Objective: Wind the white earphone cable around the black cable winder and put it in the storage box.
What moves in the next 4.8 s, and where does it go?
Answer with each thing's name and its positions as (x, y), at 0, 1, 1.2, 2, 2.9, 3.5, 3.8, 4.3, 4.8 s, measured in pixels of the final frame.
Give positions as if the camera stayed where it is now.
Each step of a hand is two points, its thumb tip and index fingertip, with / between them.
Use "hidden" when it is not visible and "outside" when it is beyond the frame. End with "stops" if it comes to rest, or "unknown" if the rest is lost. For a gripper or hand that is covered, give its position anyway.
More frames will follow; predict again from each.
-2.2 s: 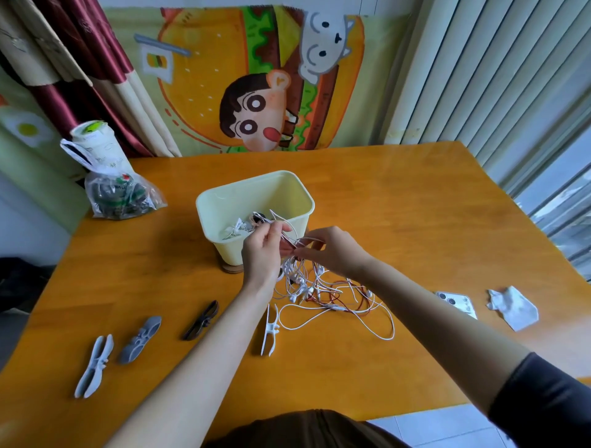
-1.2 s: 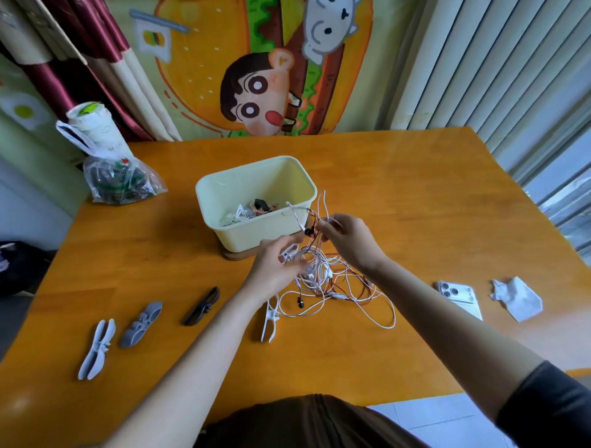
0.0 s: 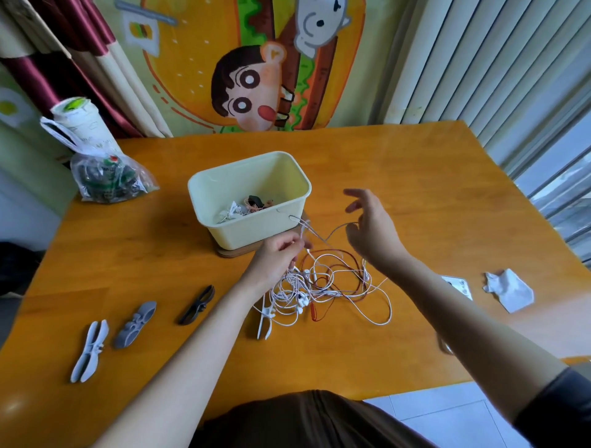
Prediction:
white earphone cable: (323, 236) (328, 222) (334, 240) (308, 258) (306, 262) (308, 265) (305, 276) (304, 269) (301, 277)
tangled bunch of white and red earphones: (314, 286) (310, 287) (310, 285) (309, 286) (309, 285) (309, 290) (305, 294) (305, 290) (304, 296)
left hand: (302, 240)/(314, 248) (286, 267)/(291, 271) (282, 258)/(288, 262) (295, 260)/(298, 263) (292, 264)/(297, 263) (290, 259)/(295, 261) (287, 259)/(296, 264) (302, 254)/(299, 256) (294, 257)/(295, 252)
right hand: (356, 225)/(346, 192) (344, 204)/(339, 214) (379, 237)/(375, 215) (311, 245)/(310, 248) (325, 243)/(322, 250) (322, 252)/(319, 252) (298, 272)/(298, 263) (304, 255)/(307, 257) (298, 261)/(302, 262)

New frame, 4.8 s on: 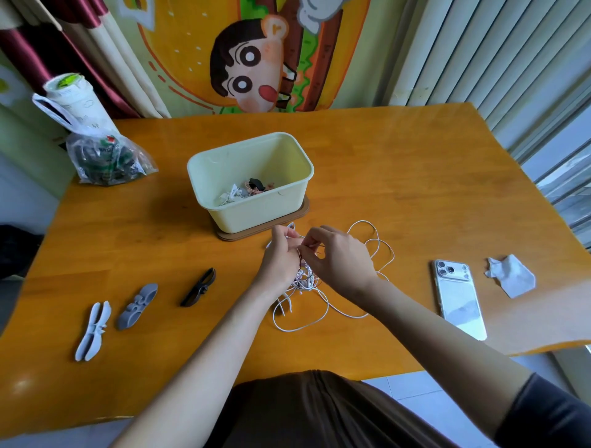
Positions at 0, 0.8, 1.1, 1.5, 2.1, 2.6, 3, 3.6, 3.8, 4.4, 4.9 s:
white earphone cable: (303, 260) (305, 251) (311, 251) (312, 247) (310, 240) (314, 240) (311, 225) (304, 235) (305, 232) (315, 240) (312, 232)
tangled bunch of white and red earphones: (306, 279) (316, 275) (315, 276) (317, 274) (315, 272) (319, 275) (320, 272) (316, 277) (309, 278) stops
left hand: (295, 240)/(297, 235) (303, 254)/(304, 230) (308, 242)/(308, 242) (308, 244)/(308, 242) (295, 237)/(299, 234) (315, 254)/(308, 242) (300, 260)/(301, 248) (302, 248)/(293, 247) (301, 244)/(290, 243) (304, 245)/(300, 236) (289, 248)/(297, 240)
right hand: (300, 244)/(304, 245) (312, 238)/(311, 242) (319, 237)/(311, 235) (318, 232)/(312, 231) (322, 227)/(323, 227) (325, 218)/(325, 219) (315, 206)/(317, 211) (312, 215)/(312, 219) (317, 210)/(315, 215) (333, 218)/(333, 220) (338, 210)/(337, 212)

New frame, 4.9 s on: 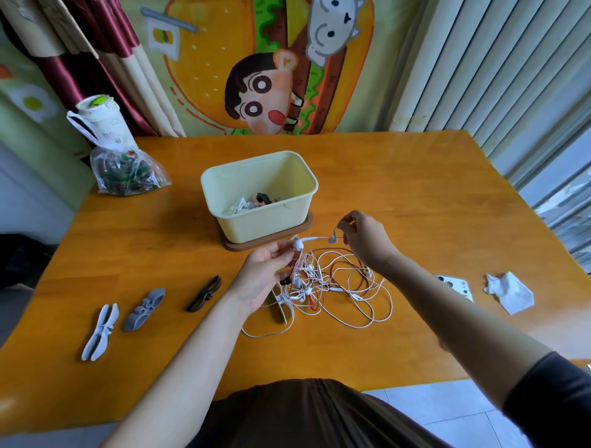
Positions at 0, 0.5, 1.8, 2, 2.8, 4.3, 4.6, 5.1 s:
white earphone cable: (316, 239) (321, 265) (309, 236) (310, 237) (307, 245) (328, 244) (327, 226) (348, 249)
tangled bunch of white and red earphones: (314, 284) (315, 289) (284, 291) stops
left hand: (293, 254)/(302, 246) (333, 247)/(330, 223) (236, 222)/(251, 228) (252, 215)/(256, 216) (227, 231)/(240, 233) (294, 256)/(300, 269) (302, 228)/(312, 235) (291, 252)/(288, 256)
right hand: (340, 220)/(339, 223) (314, 226)/(315, 235) (386, 246)/(380, 256) (385, 226)/(383, 237) (370, 253)/(374, 269) (372, 222)/(363, 227) (359, 244)/(352, 227) (295, 255)/(293, 264)

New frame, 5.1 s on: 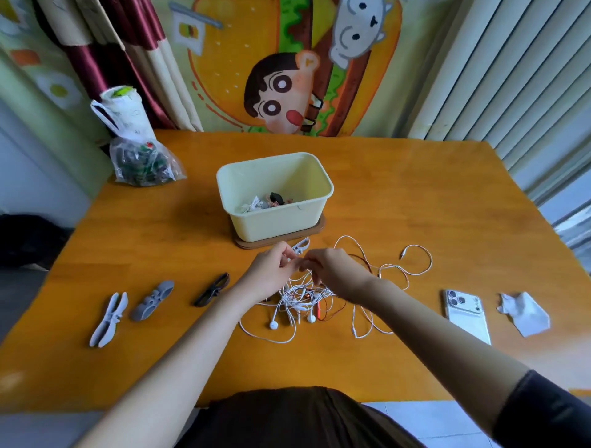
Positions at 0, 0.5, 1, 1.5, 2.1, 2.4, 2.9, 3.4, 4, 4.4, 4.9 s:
white earphone cable: (360, 257) (342, 249) (340, 250) (342, 250) (347, 252) (347, 252) (288, 248) (290, 246) (296, 249) (303, 250) (304, 252)
black cable winder: (212, 290) (214, 287) (232, 274) (277, 258) (280, 254) (282, 252) (281, 247) (288, 244) (285, 255) (291, 259) (296, 260)
left hand: (302, 256)/(298, 260) (217, 299)/(209, 283) (232, 281)/(228, 276) (280, 263)/(288, 260) (280, 260)/(288, 254) (280, 249)/(292, 253) (279, 246)/(289, 247) (284, 244)/(283, 230) (283, 257)/(287, 254) (290, 260)/(296, 255) (294, 263)/(301, 256)
right hand: (305, 260)/(302, 268) (274, 271)/(274, 270) (284, 258)/(290, 265) (284, 250)/(286, 258) (292, 248)/(292, 249) (291, 251)/(292, 253) (292, 248)/(293, 232) (296, 243)/(290, 252) (305, 243)/(304, 245) (311, 234)/(309, 234) (313, 232)/(311, 234)

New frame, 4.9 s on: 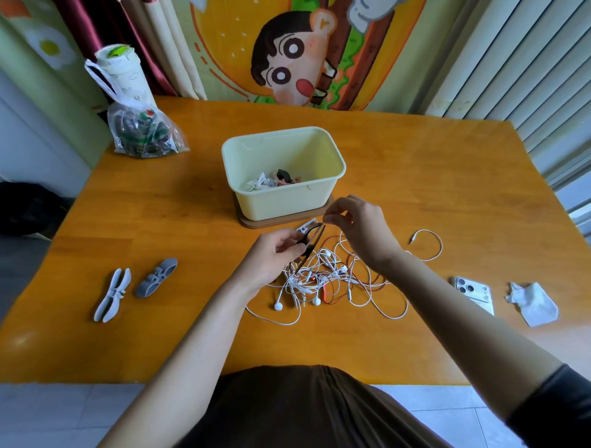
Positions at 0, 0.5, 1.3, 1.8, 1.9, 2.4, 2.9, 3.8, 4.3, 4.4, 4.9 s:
white earphone cable: (316, 236) (310, 222) (314, 230) (323, 244) (326, 246) (339, 244) (320, 217) (343, 245) (349, 244) (354, 246) (330, 219)
black cable winder: (309, 246) (303, 216) (310, 215) (314, 247) (316, 251) (334, 246) (315, 210) (337, 254) (339, 255) (343, 256) (326, 217)
left hand: (305, 246)/(312, 240) (302, 215)/(308, 207) (304, 216)/(307, 215) (313, 245)/(316, 241) (315, 251)/(318, 244) (332, 248)/(338, 240) (312, 210)/(318, 202) (334, 255)/(340, 248) (336, 255)/(342, 249) (341, 258)/(346, 251) (324, 222)/(329, 213)
right hand: (326, 215)/(324, 217) (316, 226)/(310, 237) (315, 246)/(304, 256) (330, 234)/(329, 240) (333, 233)/(334, 235) (340, 229)/(342, 239) (329, 236)/(323, 250) (355, 220)/(356, 224) (361, 217)/(362, 219) (361, 220)/(363, 224) (333, 241)/(326, 256)

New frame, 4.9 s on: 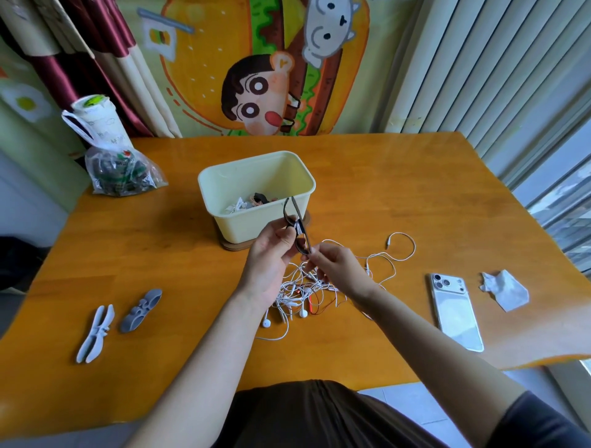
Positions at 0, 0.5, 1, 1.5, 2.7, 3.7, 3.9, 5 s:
white earphone cable: (301, 228) (295, 252) (313, 253) (310, 226) (329, 246) (329, 240) (326, 223) (355, 247)
black cable winder: (297, 226) (292, 248) (305, 258) (304, 224) (323, 251) (324, 239) (328, 223) (350, 250)
left hand: (295, 230)/(299, 222) (290, 247)/(292, 242) (303, 259)/(308, 250) (300, 230)/(307, 219) (323, 250)/(327, 240) (323, 241)/(329, 234) (324, 223)/(331, 212) (344, 254)/(349, 238)
right hand: (307, 249)/(302, 263) (301, 258)/(295, 268) (327, 234)/(323, 239) (316, 238)/(314, 255) (332, 227)/(341, 238) (330, 218)/(332, 233) (334, 227)/(335, 246) (363, 210)/(366, 216)

